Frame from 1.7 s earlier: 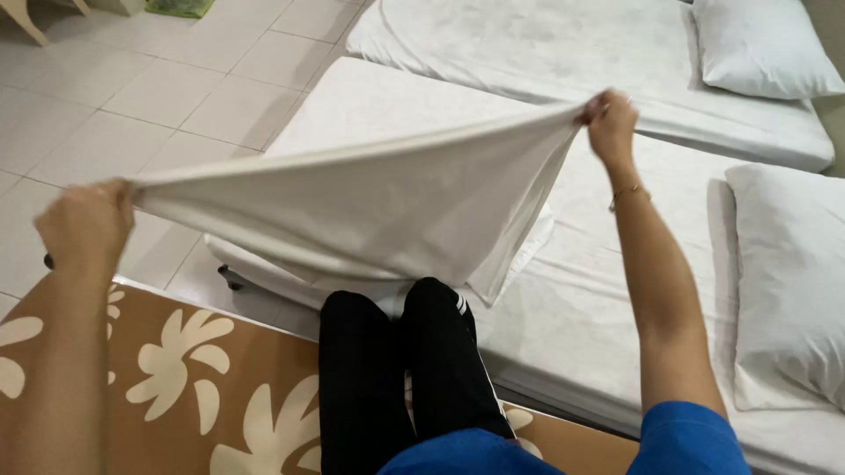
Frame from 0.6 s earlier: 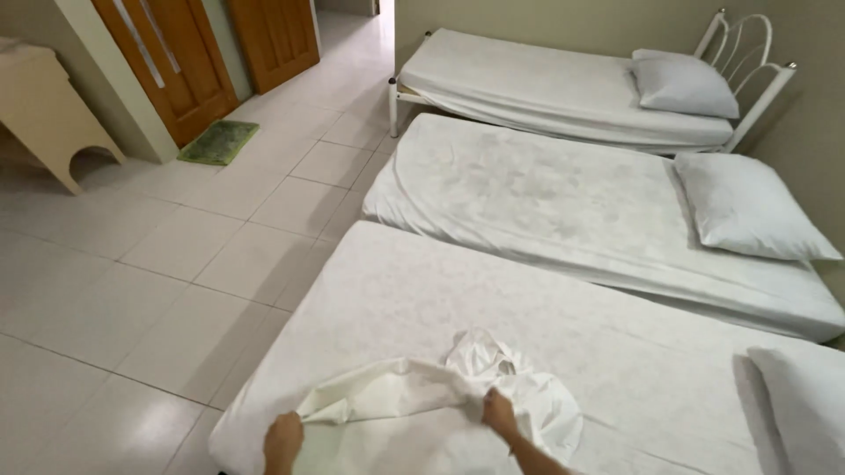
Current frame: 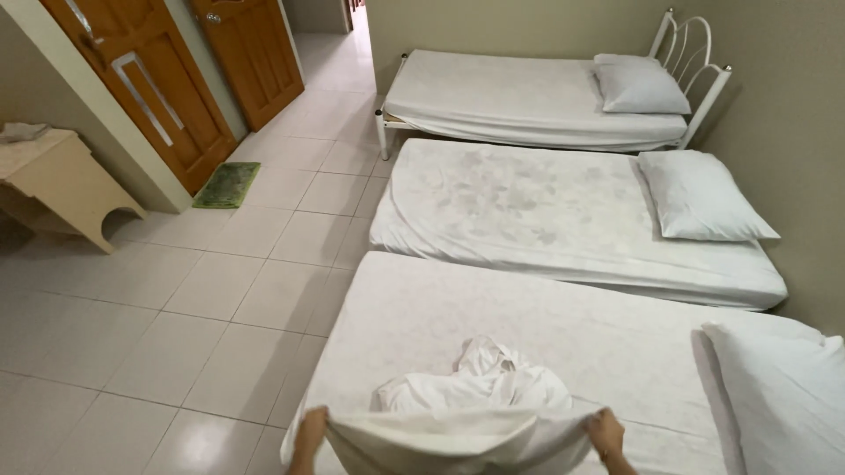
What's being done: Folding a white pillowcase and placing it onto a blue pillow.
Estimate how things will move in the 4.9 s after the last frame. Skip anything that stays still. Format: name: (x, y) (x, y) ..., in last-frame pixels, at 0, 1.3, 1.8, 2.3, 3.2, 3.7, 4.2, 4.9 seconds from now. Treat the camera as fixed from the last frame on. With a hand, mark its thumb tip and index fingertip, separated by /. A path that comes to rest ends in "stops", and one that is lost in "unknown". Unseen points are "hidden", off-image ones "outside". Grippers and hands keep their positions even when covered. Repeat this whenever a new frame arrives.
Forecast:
large white cloth (sheet or pillowcase): (462, 422) hidden (426, 276) (444, 243) (483, 265) (515, 302) (559, 338) (553, 335)

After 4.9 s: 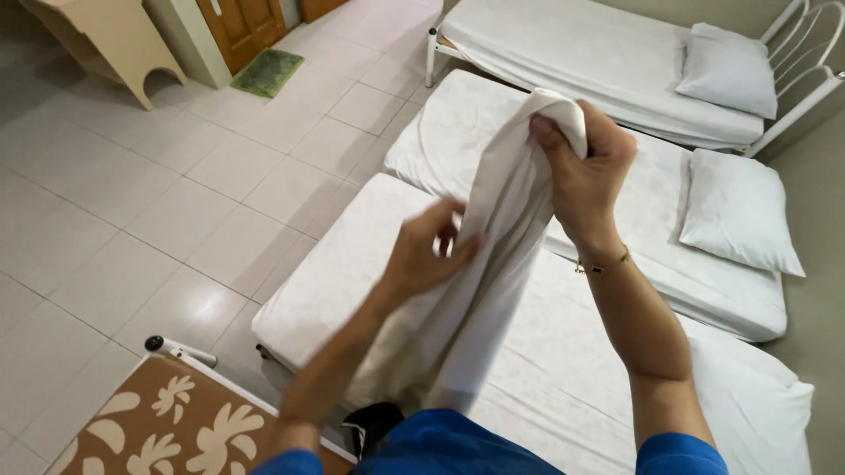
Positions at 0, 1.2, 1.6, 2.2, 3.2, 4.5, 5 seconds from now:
large white cloth (sheet or pillowcase): (482, 270) (536, 279) (480, 230) (370, 245) (440, 274) (384, 276) (333, 258)
left hand: (484, 240)/(471, 215) (305, 279)/(311, 260) (220, 237)/(205, 212) (401, 315)/(375, 288) (403, 334)/(401, 324) (288, 272)/(295, 260) (332, 225)/(350, 209)

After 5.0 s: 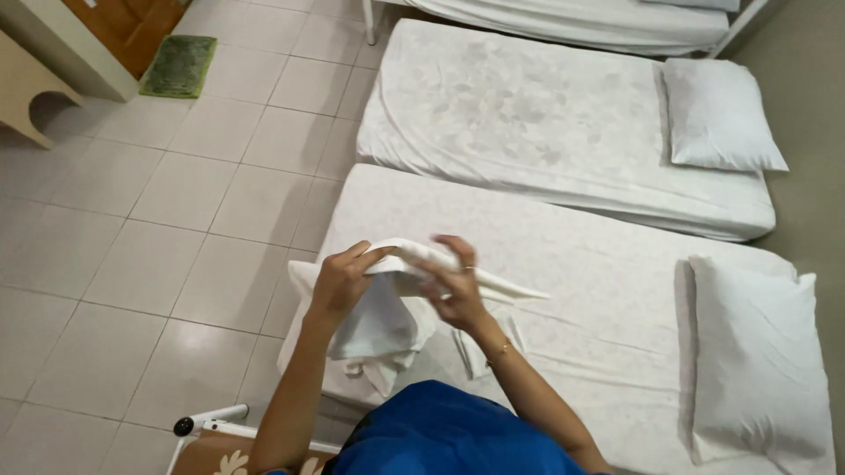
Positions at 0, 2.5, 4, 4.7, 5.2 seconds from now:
large white cloth (sheet or pillowcase): (383, 306) (357, 186) (317, 290) (339, 201) (362, 198)
left hand: (370, 267)/(388, 248) (56, 177)/(50, 177) (36, 220)/(3, 212) outside (37, 109)/(38, 109)
right hand: (426, 280)/(425, 259) outside (557, 194)/(550, 193) outside (697, 48)/(689, 38)

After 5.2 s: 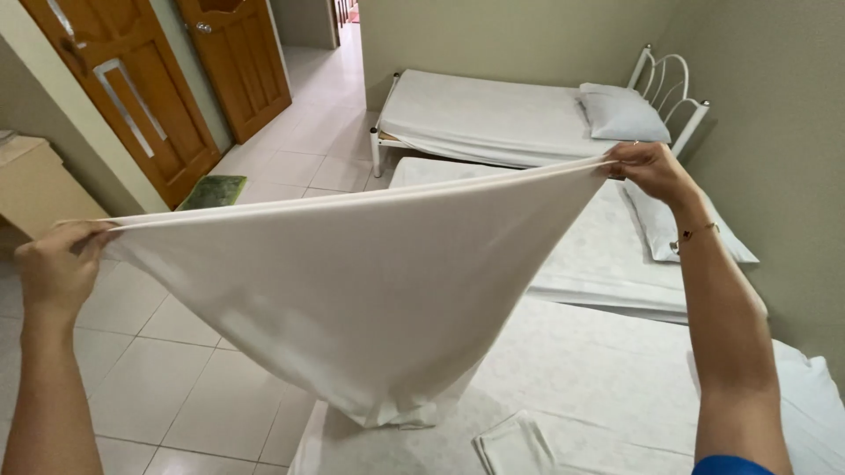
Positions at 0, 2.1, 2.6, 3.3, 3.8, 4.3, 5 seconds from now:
large white cloth (sheet or pillowcase): (376, 290) (409, 341) (395, 412) (384, 245) (388, 369) (402, 404) (408, 366)
left hand: (102, 237)/(102, 237) outside (183, 466)/(184, 454) (73, 234)/(74, 236) outside outside (281, 352)/(282, 348)
right hand: (609, 166)/(601, 161) (770, 361)/(752, 359) (594, 396)/(592, 389) unknown

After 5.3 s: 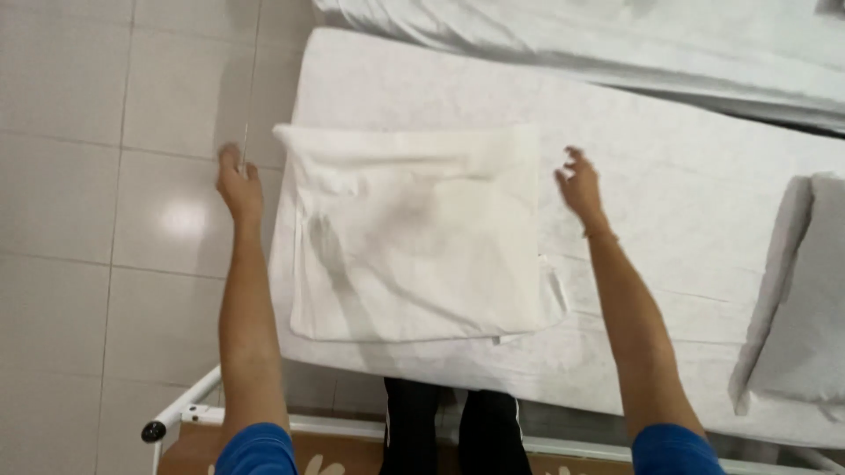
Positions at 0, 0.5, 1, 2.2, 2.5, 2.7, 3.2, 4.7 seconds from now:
large white cloth (sheet or pillowcase): (416, 231) (416, 231) (439, 284) (420, 292) (426, 420) (411, 365) (399, 324) (418, 318)
left hand: (253, 169)/(237, 149) (319, 340)/(277, 324) (347, 298)/(328, 289) (187, 308)/(146, 269) (190, 306)/(175, 293) (246, 264)/(226, 249) (331, 333)/(324, 292) (365, 278)/(362, 248)
right hand: (557, 175)/(568, 151) (537, 288)/(564, 271) (528, 294)/(539, 284) (653, 318)/(666, 257) (596, 292)/(597, 284) (533, 238)/(538, 235) (472, 323)/(459, 282) (527, 270)/(513, 256)

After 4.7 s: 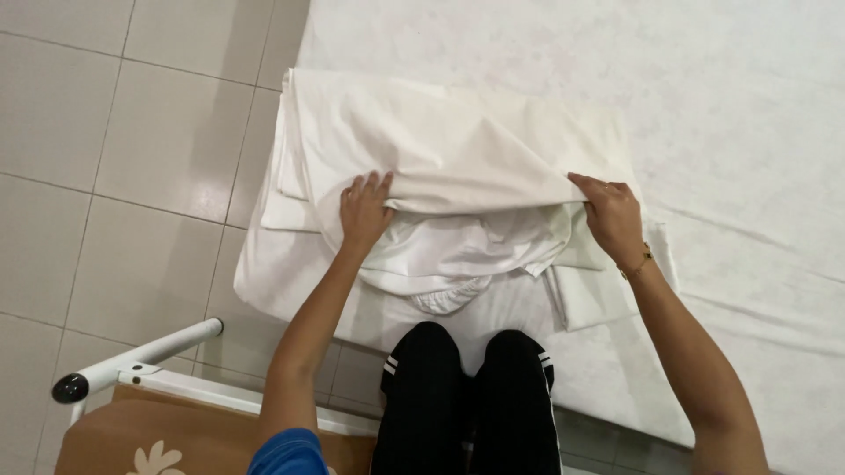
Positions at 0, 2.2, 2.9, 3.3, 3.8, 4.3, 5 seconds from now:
large white cloth (sheet or pillowcase): (449, 185) hidden (418, 178) (414, 176) (411, 179) (416, 201) (429, 174)

